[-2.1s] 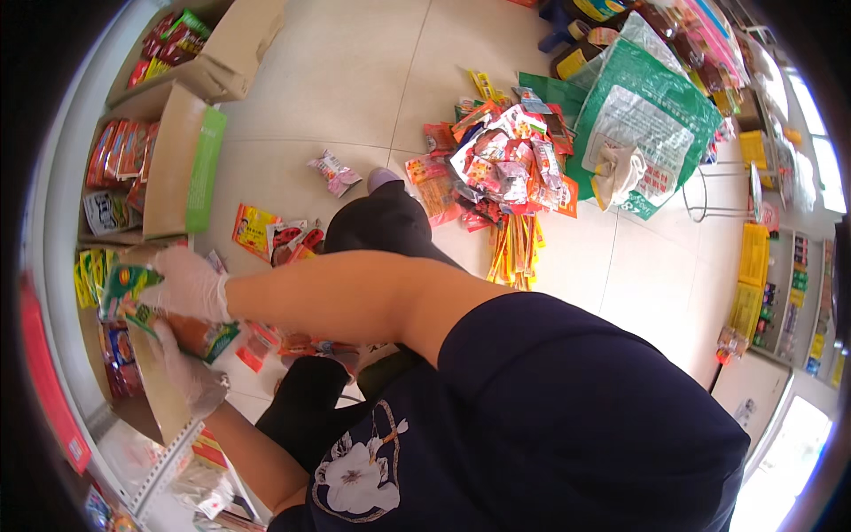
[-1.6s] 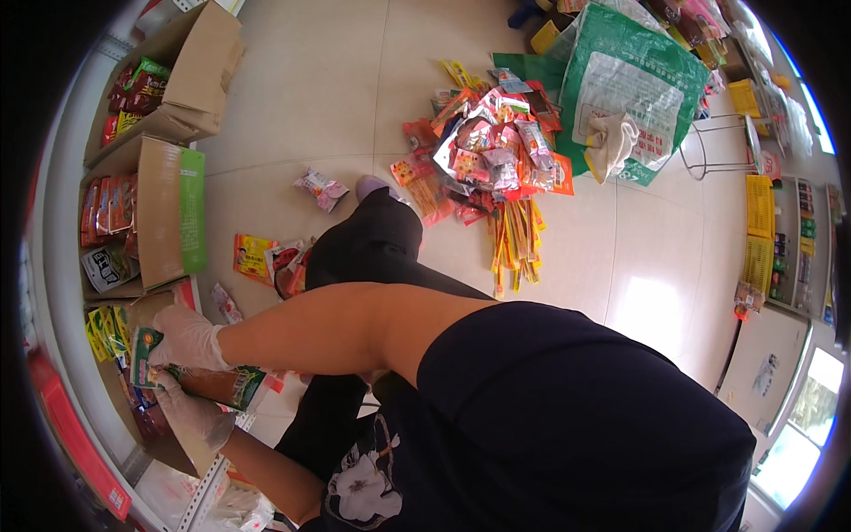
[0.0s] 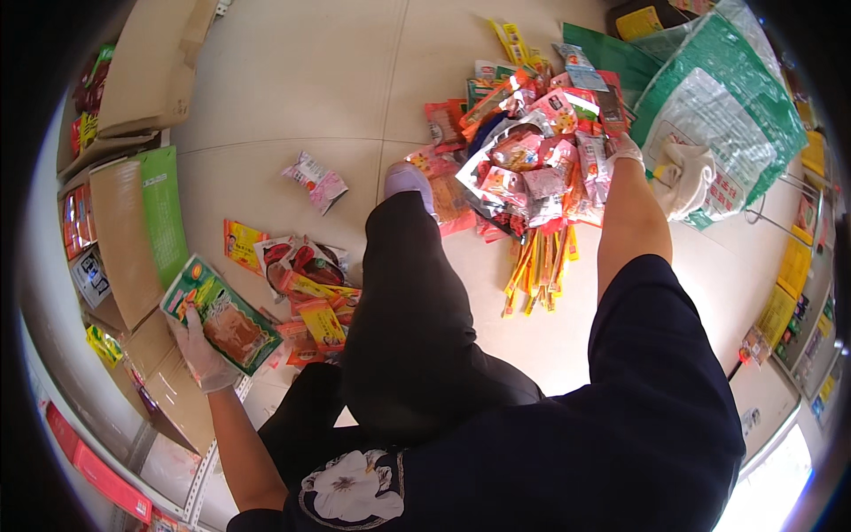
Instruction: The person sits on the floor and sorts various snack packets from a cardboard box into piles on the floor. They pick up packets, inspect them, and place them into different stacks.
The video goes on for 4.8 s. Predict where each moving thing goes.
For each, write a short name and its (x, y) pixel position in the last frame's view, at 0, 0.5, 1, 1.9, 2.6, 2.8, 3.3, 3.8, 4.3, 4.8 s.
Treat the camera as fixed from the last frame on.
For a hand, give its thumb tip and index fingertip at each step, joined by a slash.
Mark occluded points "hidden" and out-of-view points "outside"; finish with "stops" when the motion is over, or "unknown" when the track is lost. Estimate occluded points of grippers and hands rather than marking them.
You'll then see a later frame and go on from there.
green snack packet stack: (222, 318) (227, 346) (217, 416) (192, 406) (185, 405) (183, 409) (176, 394) (184, 397) (143, 406) (175, 373)
red snack packet with black lettering: (613, 106) (692, 125) (189, 363) hidden hidden hidden hidden hidden hidden hidden
left hand: (188, 306)/(181, 290) (187, 346)/(182, 325) (182, 416)/(161, 393) (165, 401)/(154, 393) (145, 412)/(139, 404) (145, 415)/(140, 406) (148, 413)/(145, 387) (169, 405)/(170, 386) (132, 426)/(130, 422) (170, 384)/(175, 385)
right hand: (623, 131)/(620, 135) (677, 109)/(677, 100) (176, 317)/(179, 286) (157, 414)/(160, 397) (134, 389)/(140, 386) (114, 385)/(113, 354) (161, 388)/(161, 371) (169, 398)/(166, 386) (185, 375)/(181, 361) (214, 367)/(212, 361)

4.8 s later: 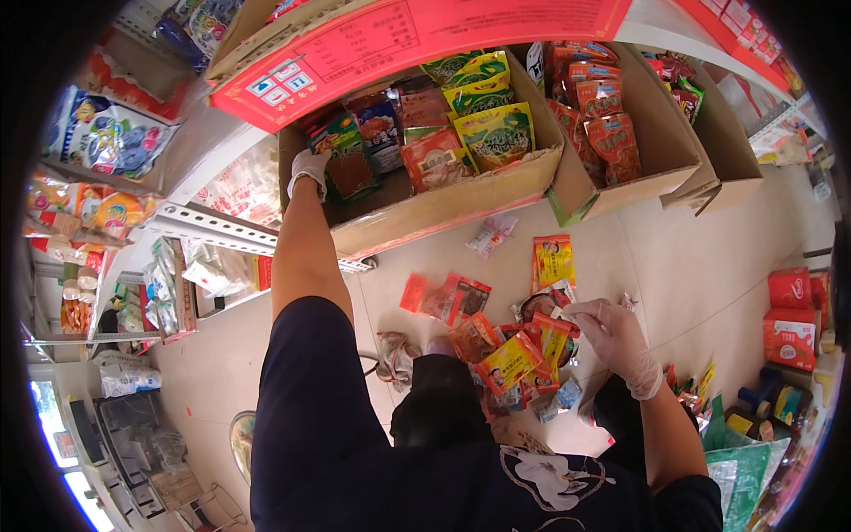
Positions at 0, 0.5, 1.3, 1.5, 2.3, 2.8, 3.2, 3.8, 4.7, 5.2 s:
left hand: (332, 150)/(323, 155) (334, 171)/(328, 164) (380, 220)/(390, 217) (376, 230)/(392, 223) (358, 200)/(366, 186) (362, 201)/(367, 185) (370, 201)/(375, 184) (370, 195)/(369, 183) (366, 131)/(382, 131) (573, 229)/(618, 207)
right hand: (580, 322)/(574, 312) (581, 319)/(575, 310) (577, 334)/(571, 321) (578, 332)/(573, 318) (577, 335)/(573, 323) (578, 341)/(576, 327) (580, 342)/(578, 328) (580, 344)/(577, 332) (591, 353)/(588, 339) (579, 355)/(564, 346)

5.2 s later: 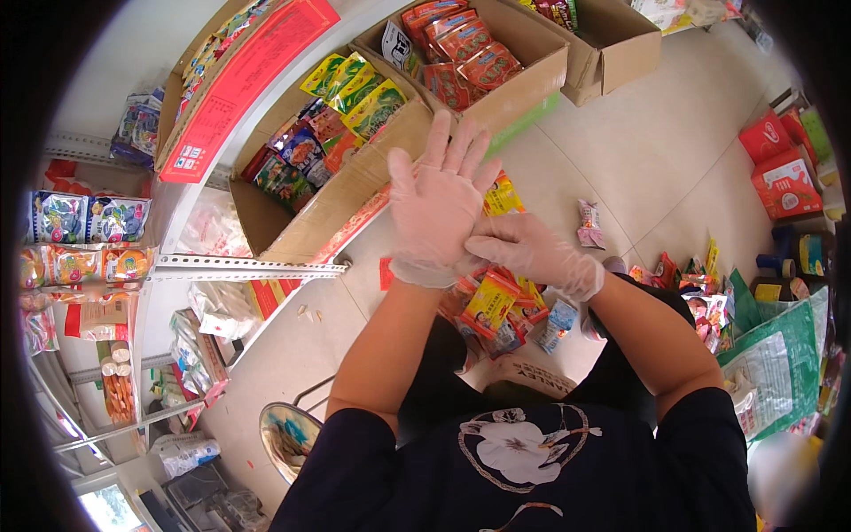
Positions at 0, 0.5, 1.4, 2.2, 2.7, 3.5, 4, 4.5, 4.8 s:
clear snack packet with red ends: (387, 273) (387, 273) (382, 265) (442, 252) (511, 199) (532, 267) (524, 241) (520, 262) (526, 278)
red packet with dark brown snack: (429, 258) (429, 258) (429, 258) (423, 245) (498, 165) (593, 193) (529, 161) (507, 209) (515, 209)
left hand: (392, 150)/(445, 116) (461, 303)/(458, 273) (378, 274)/(379, 277) (430, 260)/(424, 263) (463, 195)/(466, 189) (480, 221)/(474, 207) (500, 206)/(501, 191) (505, 233)/(502, 228) (515, 237)/(514, 231)
right hand: (472, 249)/(471, 251) (530, 307)/(524, 291) (552, 302)/(537, 272) (554, 307)/(541, 276) (568, 176)/(539, 185) (606, 135)/(590, 134) (563, 144)/(533, 144) (517, 207)/(514, 162) (521, 195)/(530, 187)

